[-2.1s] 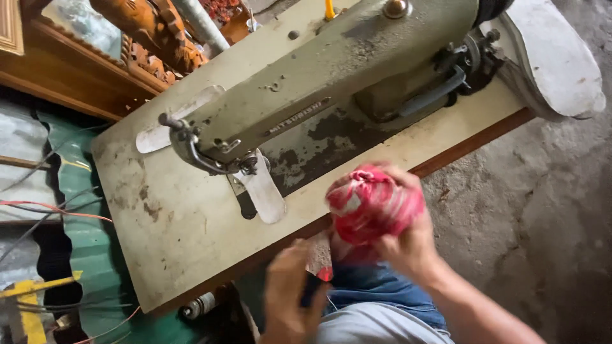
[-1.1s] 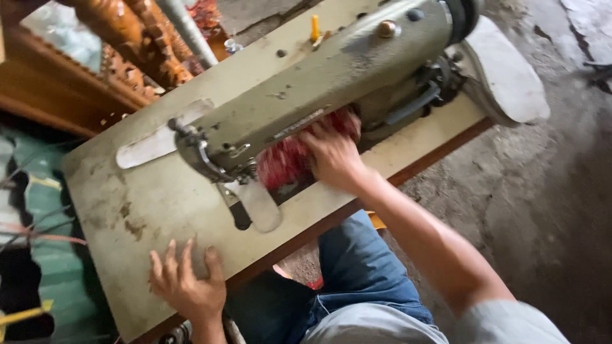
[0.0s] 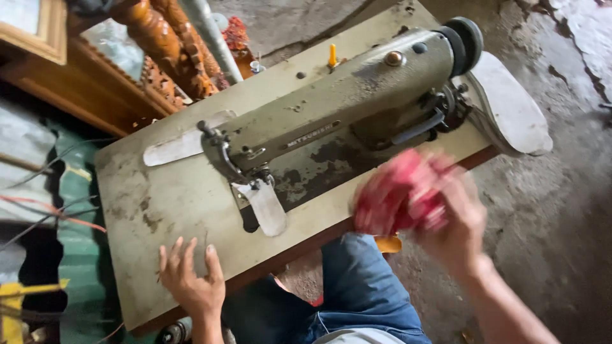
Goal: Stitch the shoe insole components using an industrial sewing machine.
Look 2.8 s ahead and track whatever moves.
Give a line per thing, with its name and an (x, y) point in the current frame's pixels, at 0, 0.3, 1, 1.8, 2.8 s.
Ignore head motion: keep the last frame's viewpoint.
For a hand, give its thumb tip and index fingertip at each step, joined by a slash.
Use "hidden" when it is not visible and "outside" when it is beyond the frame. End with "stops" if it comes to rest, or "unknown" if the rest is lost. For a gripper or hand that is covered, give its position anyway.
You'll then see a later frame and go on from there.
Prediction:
red floral cloth: (402, 194) (311, 118) (359, 127) (62, 225) (100, 184)
white shoe insole: (186, 141) (186, 141) (186, 141) (186, 141) (189, 129)
left hand: (208, 248)/(194, 242) (210, 252)/(197, 247) (205, 265)/(187, 256) outside/(31, 192) (212, 149)/(202, 135)
right hand: (430, 186)/(415, 170) (303, 132)/(292, 97) (369, 134)/(368, 110) (310, 207)/(302, 199) (318, 188)/(315, 182)

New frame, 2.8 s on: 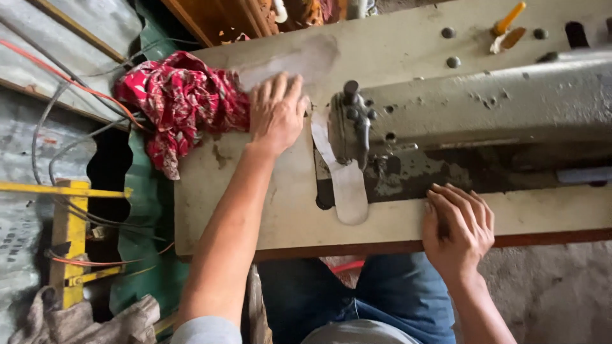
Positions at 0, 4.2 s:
white shoe insole: (285, 65) (254, 124)
left hand: (305, 100)/(298, 78) (328, 150)/(328, 134)

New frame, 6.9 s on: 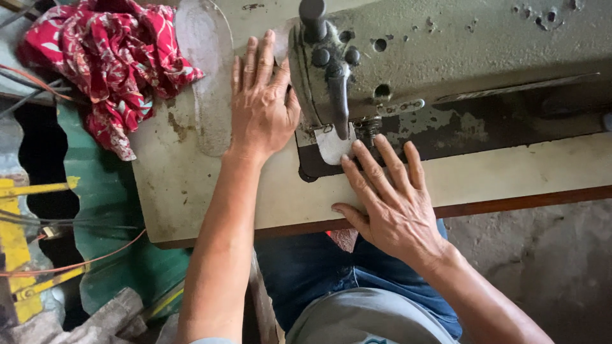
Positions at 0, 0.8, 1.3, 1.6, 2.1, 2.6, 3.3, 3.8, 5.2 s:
white shoe insole: (320, 107) (272, 105) (333, 172) (335, 168) (334, 162) (329, 157) (326, 149) (320, 147) (321, 137)
white shoe insole: (210, 78) (196, 91) (194, 103) stops
left hand: (291, 91)/(289, 48) (273, 123)/(261, 92) (354, 256)/(345, 229) (315, 179)/(305, 141) (315, 157)/(307, 116) (312, 149)/(307, 109) (311, 146)/(307, 107) (305, 135)/(303, 108) (307, 134)/(308, 101)
right hand: (332, 207)/(341, 158) (343, 163)/(374, 138) (354, 166)/(375, 138) (362, 167)/(364, 133) (358, 174)/(355, 145) (347, 214)/(355, 168) (334, 219)/(353, 163) (325, 213)/(349, 157) (323, 192)/(349, 151)

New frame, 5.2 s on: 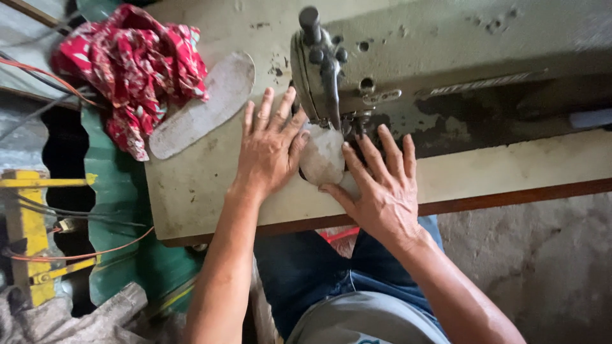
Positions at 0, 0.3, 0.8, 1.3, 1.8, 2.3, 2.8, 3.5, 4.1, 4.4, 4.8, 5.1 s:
white shoe insole: (319, 136) (317, 134) (315, 129) (315, 125) (314, 121) (311, 125) (281, 112) (307, 157) (301, 158) (304, 156) (328, 155) (329, 152)
white shoe insole: (206, 108) (206, 108) (206, 108) (206, 108) (206, 108) (206, 108) (206, 108) (216, 195) (195, 168) (189, 166) stops
left hand: (307, 134)/(308, 105) (308, 129)/(310, 102) (307, 128)/(307, 102) (307, 126)/(306, 98) (307, 125)/(300, 93) (301, 118)/(297, 91) (305, 142)/(291, 114) (339, 198)/(322, 165) (218, 196)/(205, 162) (278, 202)/(274, 162) (333, 208)/(317, 175) (334, 193)/(313, 143)
right hand: (321, 185)/(344, 147) (319, 179)/(341, 141) (316, 174)/(341, 137) (323, 166)/(343, 134) (328, 156)/(346, 133) (333, 147)/(346, 125) (335, 146)/(359, 133) (348, 142)/(364, 134) (329, 161)/(358, 124) (339, 155)/(364, 134) (345, 157)/(356, 130) (349, 184)/(353, 149)

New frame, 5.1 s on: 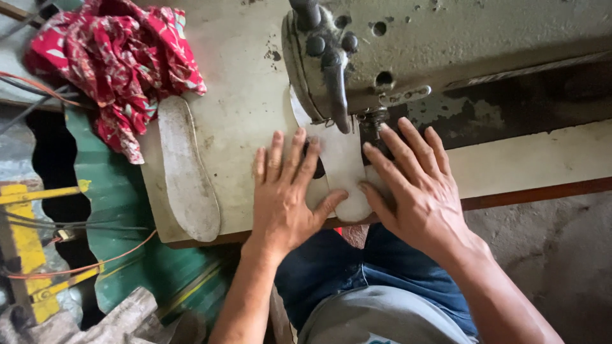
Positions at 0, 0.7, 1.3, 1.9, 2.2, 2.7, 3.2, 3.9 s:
white shoe insole: (338, 151) (336, 142) (330, 133) (328, 128) (327, 123) (320, 112) (316, 98) (271, 123)
left hand: (344, 195)/(319, 141) (324, 162)/(314, 121) (315, 138)/(308, 100) (311, 124)/(300, 84) (308, 118)/(296, 81) (306, 111)/(287, 73) (287, 96)/(275, 65) (279, 125)/(255, 91)
right hand: (361, 187)/(365, 148) (348, 202)/(359, 151) (333, 196)/(354, 139) (339, 180)/(356, 138) (343, 173)/(357, 136) (344, 166)/(357, 129) (345, 165)/(362, 131) (355, 158)/(371, 124)

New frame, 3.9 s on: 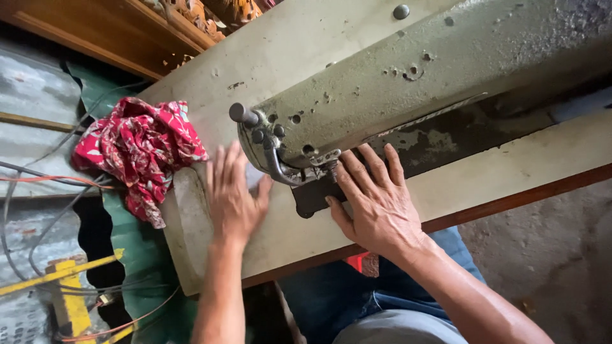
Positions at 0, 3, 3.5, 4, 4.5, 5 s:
white shoe insole: (260, 177) (329, 213) (324, 212) (317, 207) (310, 199) (305, 190)
left hand: (268, 177)/(245, 153) (347, 266)/(348, 248) (338, 269)/(339, 247) (324, 256)/(323, 238) (323, 254)/(314, 226) (337, 252)/(305, 211)

